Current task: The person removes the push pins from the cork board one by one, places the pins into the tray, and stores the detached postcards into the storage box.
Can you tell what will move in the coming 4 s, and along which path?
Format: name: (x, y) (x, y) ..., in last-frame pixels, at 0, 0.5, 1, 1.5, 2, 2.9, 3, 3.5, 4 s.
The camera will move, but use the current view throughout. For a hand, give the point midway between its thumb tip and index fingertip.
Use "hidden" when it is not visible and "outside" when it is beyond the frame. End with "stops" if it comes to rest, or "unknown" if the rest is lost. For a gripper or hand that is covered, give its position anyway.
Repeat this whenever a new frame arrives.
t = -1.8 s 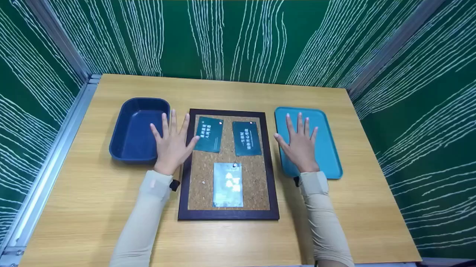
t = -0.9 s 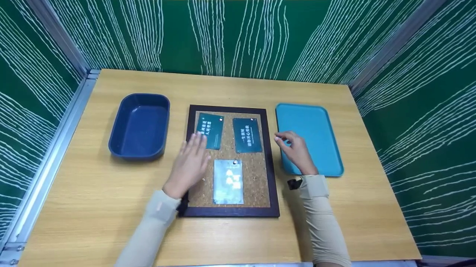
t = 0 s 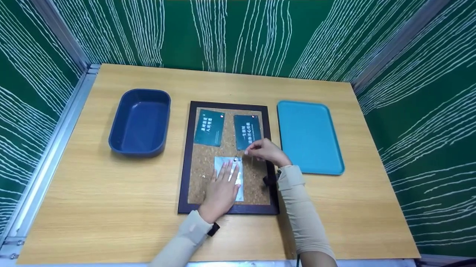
right hand: (255, 152) (249, 154) (246, 157) stops

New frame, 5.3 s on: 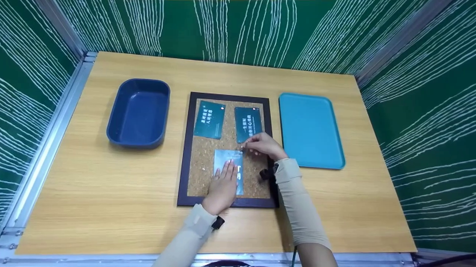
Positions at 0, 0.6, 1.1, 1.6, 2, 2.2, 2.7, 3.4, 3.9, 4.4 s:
small silver push pin: (242, 147) (262, 132) (282, 119) (301, 111) (307, 110) (308, 114) stops
right hand: (254, 145) (274, 130) (293, 118) (310, 111) (317, 110) (318, 112) (320, 117) (321, 116) (321, 114) (316, 112)

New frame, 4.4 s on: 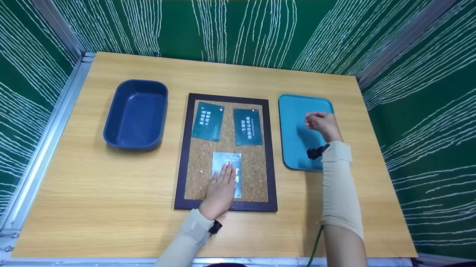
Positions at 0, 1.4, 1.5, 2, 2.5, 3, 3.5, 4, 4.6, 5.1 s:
right hand: (316, 114) (256, 154) (255, 156) (253, 157) (251, 160) stops

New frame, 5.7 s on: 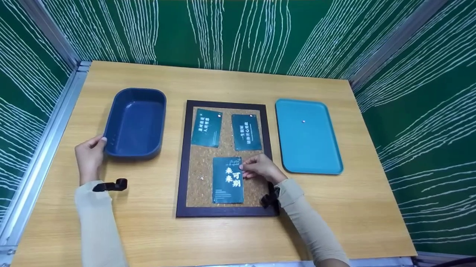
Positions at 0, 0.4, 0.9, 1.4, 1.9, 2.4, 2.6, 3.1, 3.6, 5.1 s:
teal postcard with large white characters: (228, 180) (222, 172) (206, 149) (185, 127) (164, 118) (147, 124) (143, 125) (142, 130) (143, 135) (145, 136)
right hand: (249, 167) (245, 158) (233, 134) (211, 114) (191, 105) (171, 110) (167, 113) (164, 116) (165, 117) (212, 121)

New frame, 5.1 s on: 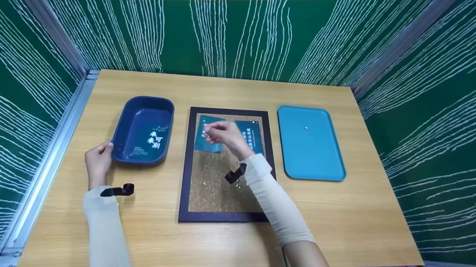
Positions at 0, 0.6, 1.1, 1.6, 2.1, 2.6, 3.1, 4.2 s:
left hand: (120, 140) (118, 133) (186, 121) (250, 131) (266, 139) (268, 141) (264, 143) (262, 144)
right hand: (215, 128) (245, 127) (272, 122) (279, 119) (277, 118) (273, 118) (270, 118) (264, 120)

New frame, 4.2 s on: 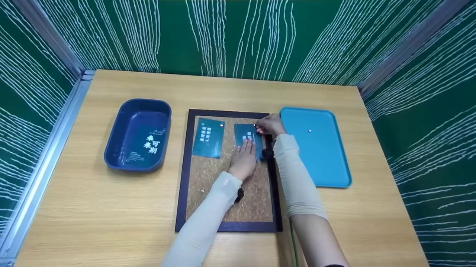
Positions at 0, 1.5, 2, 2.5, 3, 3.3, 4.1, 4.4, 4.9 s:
small silver push pin: (254, 126) (254, 125) (254, 125) (254, 126) (255, 125) (255, 126) (262, 125) (270, 124) (287, 123)
right hand: (266, 123) (264, 123) (264, 124) (265, 124) (266, 124) (267, 124) (274, 123) (281, 121) (298, 121)

